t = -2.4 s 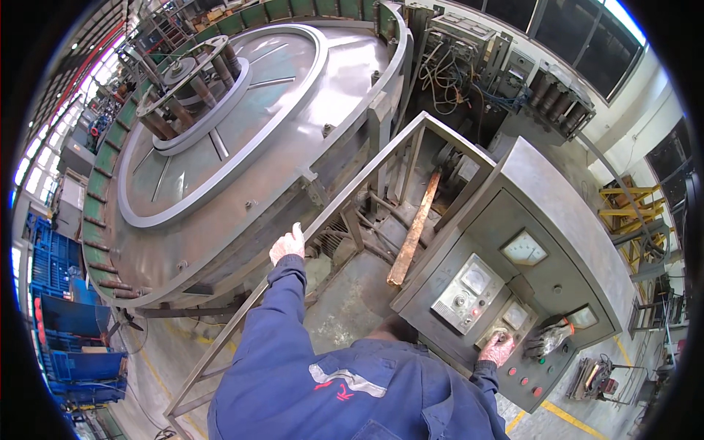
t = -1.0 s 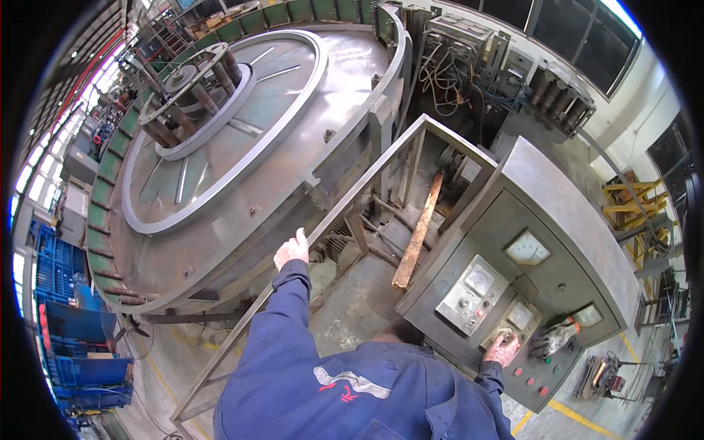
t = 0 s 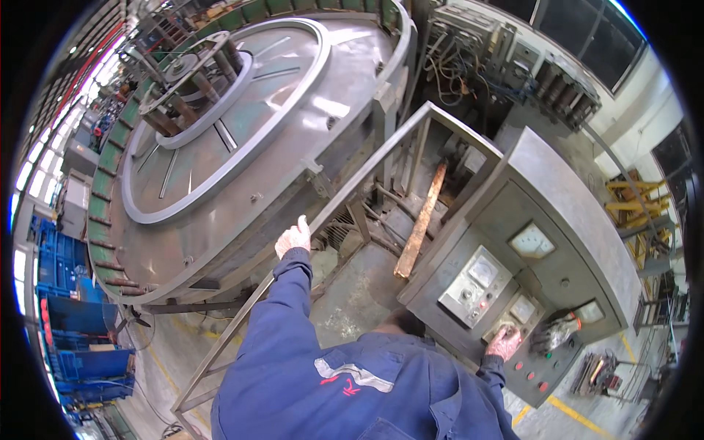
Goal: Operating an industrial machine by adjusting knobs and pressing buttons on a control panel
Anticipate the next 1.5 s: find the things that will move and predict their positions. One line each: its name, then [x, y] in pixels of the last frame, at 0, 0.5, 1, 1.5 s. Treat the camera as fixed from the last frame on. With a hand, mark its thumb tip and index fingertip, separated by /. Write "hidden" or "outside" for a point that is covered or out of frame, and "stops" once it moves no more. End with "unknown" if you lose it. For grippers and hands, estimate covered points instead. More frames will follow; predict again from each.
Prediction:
right hand: [506, 327]/[513, 328] [507, 329]/[519, 329] [465, 305]/[476, 298] [463, 301]/[472, 296]

